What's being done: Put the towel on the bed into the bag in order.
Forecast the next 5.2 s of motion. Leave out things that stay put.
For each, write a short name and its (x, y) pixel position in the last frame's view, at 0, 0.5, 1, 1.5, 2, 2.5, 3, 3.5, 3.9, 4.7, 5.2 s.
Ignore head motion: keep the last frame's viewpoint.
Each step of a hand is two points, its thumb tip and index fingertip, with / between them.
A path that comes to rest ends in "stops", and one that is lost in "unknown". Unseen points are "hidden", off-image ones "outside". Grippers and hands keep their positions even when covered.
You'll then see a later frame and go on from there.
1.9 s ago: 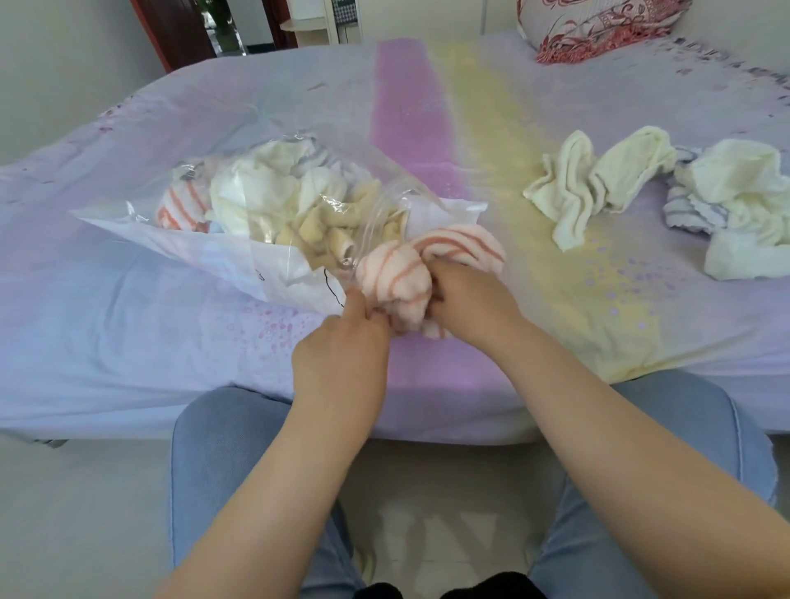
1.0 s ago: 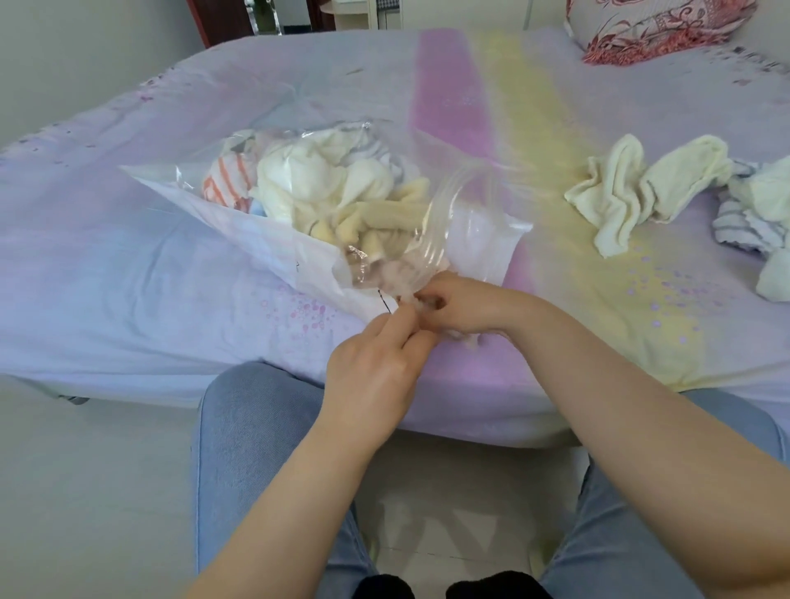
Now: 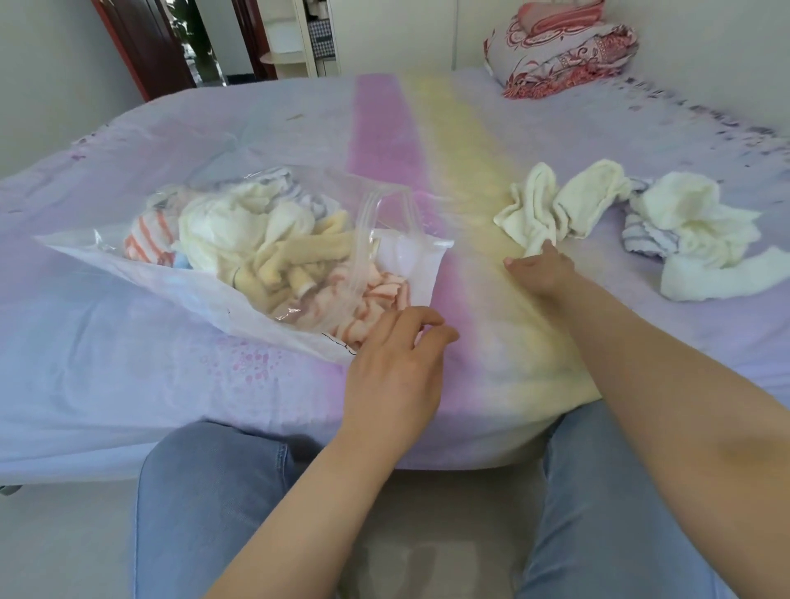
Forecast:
clear plastic zip bag: (272, 253) (272, 253) (272, 253) (272, 253) (272, 253) (254, 260) (264, 261) (271, 259) (262, 262) stops
cream towel: (558, 204) (528, 285) (495, 310) (491, 316) (480, 330) (381, 272) (331, 263) (325, 255) (335, 264) stops
off-white towel: (706, 235) (706, 235) (706, 235) (706, 235) (706, 235) (706, 235) (706, 235) (706, 235) (706, 235) (683, 296) (481, 347)
left hand: (421, 350)/(444, 337) (474, 365)/(494, 326) (468, 361)/(457, 328) (461, 324)/(451, 302) (429, 337)/(433, 329) (323, 355)/(253, 297) (320, 355)/(290, 297) (348, 350)/(318, 295) (484, 349)/(485, 303) (523, 340)/(523, 264) (433, 339)/(443, 303)
right hand: (505, 260)/(528, 260) (502, 388)/(486, 352) (493, 263)/(491, 257) (513, 288)/(500, 294) (476, 346)/(498, 299) (380, 257)/(393, 221) (343, 338)/(320, 284) (314, 316)/(321, 303) (512, 300)/(489, 277) (570, 318)/(554, 305) (495, 345)/(513, 336)

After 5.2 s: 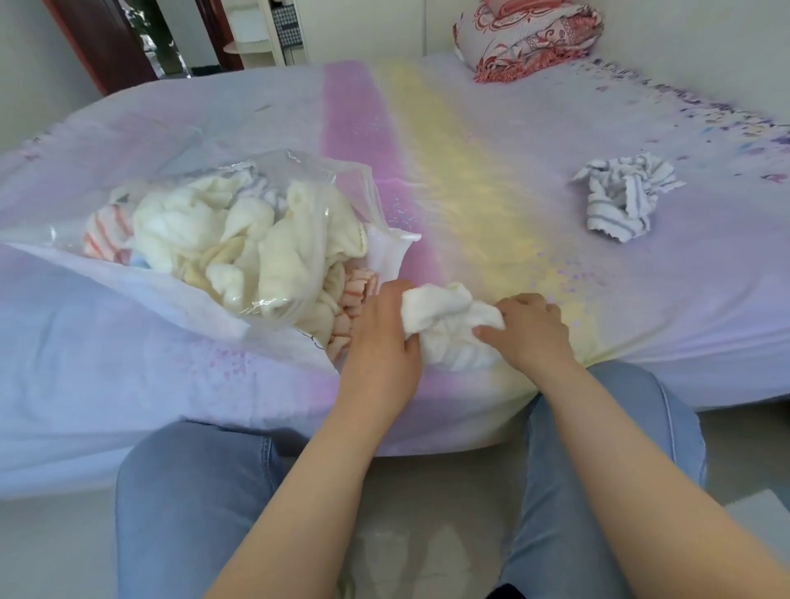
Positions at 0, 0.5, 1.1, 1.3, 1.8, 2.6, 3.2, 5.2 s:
clear plastic zip bag: (228, 253) (228, 253) (234, 237) (229, 240) (225, 254) (230, 248) stops
off-white towel: (451, 325) (420, 302) (345, 238) (344, 240) (262, 278) (196, 212) (197, 235) (197, 235)
purple-striped towel: (623, 194) (623, 194) (623, 194) (623, 194) (623, 194) (623, 194) (623, 194) (402, 311)
left hand: (408, 323)/(417, 286) (414, 329)/(423, 268) (327, 293)/(287, 263) (271, 273)/(267, 262) (231, 212)/(234, 235) (236, 223)/(233, 259) (446, 281)/(446, 266) (378, 279)/(361, 216)
right hand: (473, 326)/(490, 317) (426, 292)/(422, 277) (345, 214)/(335, 225) (347, 230)/(337, 227) (267, 277)/(222, 250) (236, 259)/(242, 272) (499, 249)/(490, 235) (419, 276)/(410, 280)

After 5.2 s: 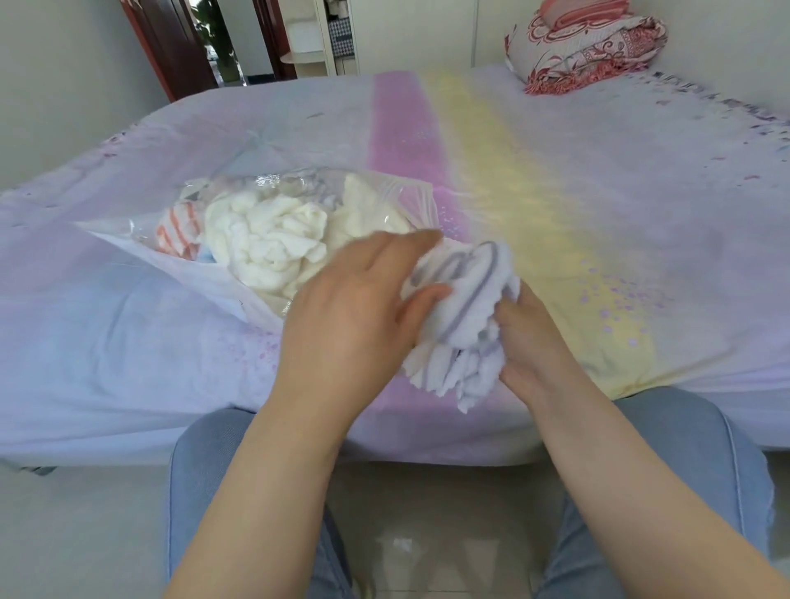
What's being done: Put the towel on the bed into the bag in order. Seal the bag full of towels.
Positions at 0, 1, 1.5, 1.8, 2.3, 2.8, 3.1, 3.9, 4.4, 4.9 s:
clear plastic zip bag: (284, 241) (260, 240) (267, 251) (268, 251) (277, 251) (273, 265) (281, 269) (242, 256) stops
orange-striped towel: (360, 324) (360, 324) (360, 324) (360, 324) (360, 324) (360, 324) (360, 324) (209, 337) (197, 319) (212, 319)
purple-striped towel: (459, 319) (355, 232) (341, 228) (312, 232) (268, 238) stops
left hand: (440, 285)/(427, 223) (323, 249)/(328, 224) (330, 264)/(328, 213) (328, 269)/(322, 293) (327, 269)/(325, 291) (295, 305)/(281, 331) (350, 339)/(317, 302) (218, 339)/(210, 312) (289, 303)/(300, 304) (262, 321)/(257, 317)
right hand: (471, 285)/(462, 289) (356, 235)/(349, 208) (327, 282)/(324, 231) unknown

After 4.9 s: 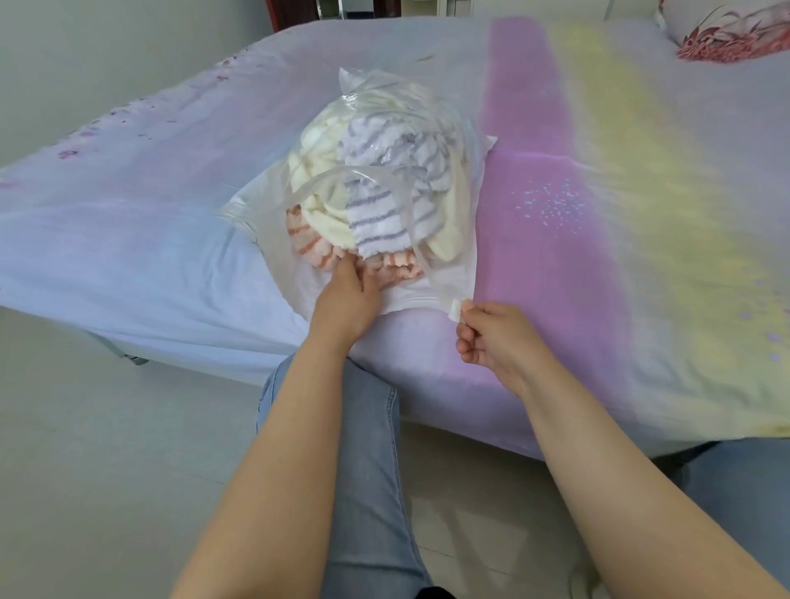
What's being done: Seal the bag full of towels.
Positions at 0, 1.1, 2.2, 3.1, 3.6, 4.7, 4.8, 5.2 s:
clear plastic zip bag: (370, 195) (381, 196) (390, 197) (396, 194) (397, 207) (412, 210) stops
left hand: (371, 269)/(363, 263) (489, 316)/(494, 343) (436, 270)/(431, 301) (407, 287)/(394, 316) (391, 276)/(395, 290) (448, 277)/(441, 281) (464, 287)/(455, 293) (494, 304)/(499, 354)
right hand: (460, 304)/(459, 319) (489, 315)/(490, 335) (496, 253)/(458, 305) (417, 246)/(400, 211) (415, 277)/(392, 245) (468, 301)/(465, 302) (473, 300)/(471, 303) (485, 305)/(475, 315)

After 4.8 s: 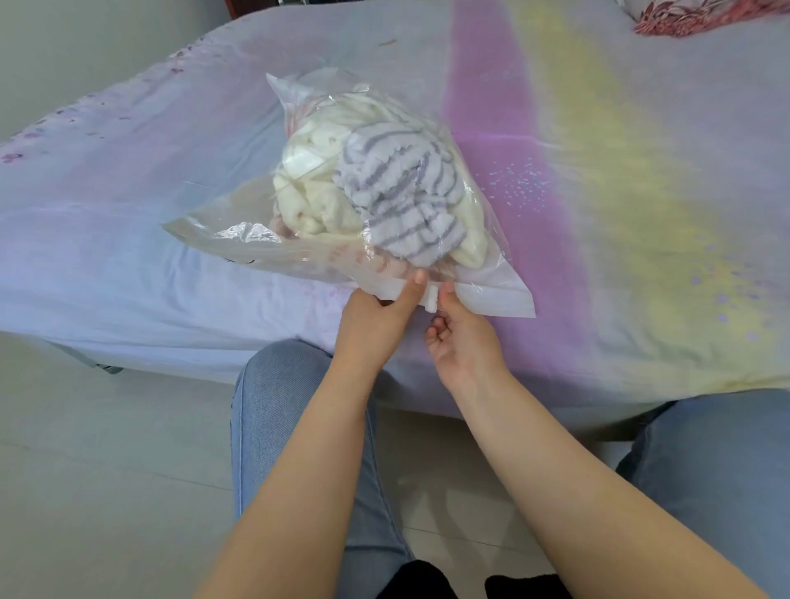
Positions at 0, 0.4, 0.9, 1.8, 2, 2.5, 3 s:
clear plastic zip bag: (370, 198) (370, 200) (382, 199) (395, 191) (397, 190) (405, 191) (408, 189)
left hand: (424, 269)/(417, 277) (456, 285)/(462, 333) (438, 282)/(431, 320) (386, 251)/(403, 304) (352, 244)/(361, 245) (313, 269)/(359, 287) (400, 265)/(412, 301)
right hand: (437, 283)/(436, 285) (449, 287)/(440, 297) (470, 284)/(473, 289) (409, 264)/(407, 261) (412, 268)/(412, 262) (432, 269)/(423, 274) (437, 268)/(428, 259)

